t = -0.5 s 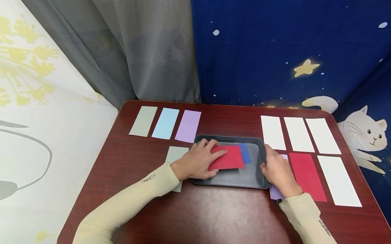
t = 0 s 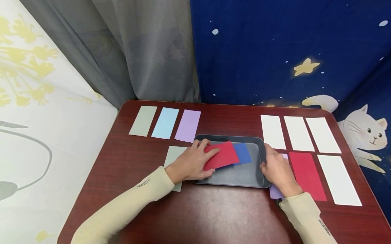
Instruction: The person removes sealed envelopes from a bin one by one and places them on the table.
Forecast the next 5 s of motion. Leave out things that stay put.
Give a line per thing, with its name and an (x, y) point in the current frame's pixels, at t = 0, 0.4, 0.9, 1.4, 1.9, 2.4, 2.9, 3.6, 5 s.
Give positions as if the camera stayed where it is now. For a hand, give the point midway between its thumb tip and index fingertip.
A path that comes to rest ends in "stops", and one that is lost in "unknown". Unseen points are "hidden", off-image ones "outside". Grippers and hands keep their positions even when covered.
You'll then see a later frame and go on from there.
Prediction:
red envelope: (218, 156) (213, 155) (203, 154) (191, 154) (180, 155) (166, 156) (151, 159) stops
left hand: (213, 160) (208, 159) (198, 159) (185, 159) (175, 159) (161, 159) (148, 159) (146, 161) (216, 153)

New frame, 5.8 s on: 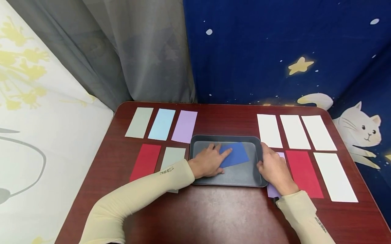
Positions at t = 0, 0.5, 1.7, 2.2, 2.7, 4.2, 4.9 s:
dark blue envelope: (227, 155) (226, 156) (221, 154) (218, 154) (212, 154) (170, 152) (143, 158)
left hand: (225, 160) (224, 160) (215, 160) (211, 160) (206, 160) (164, 159) (138, 164)

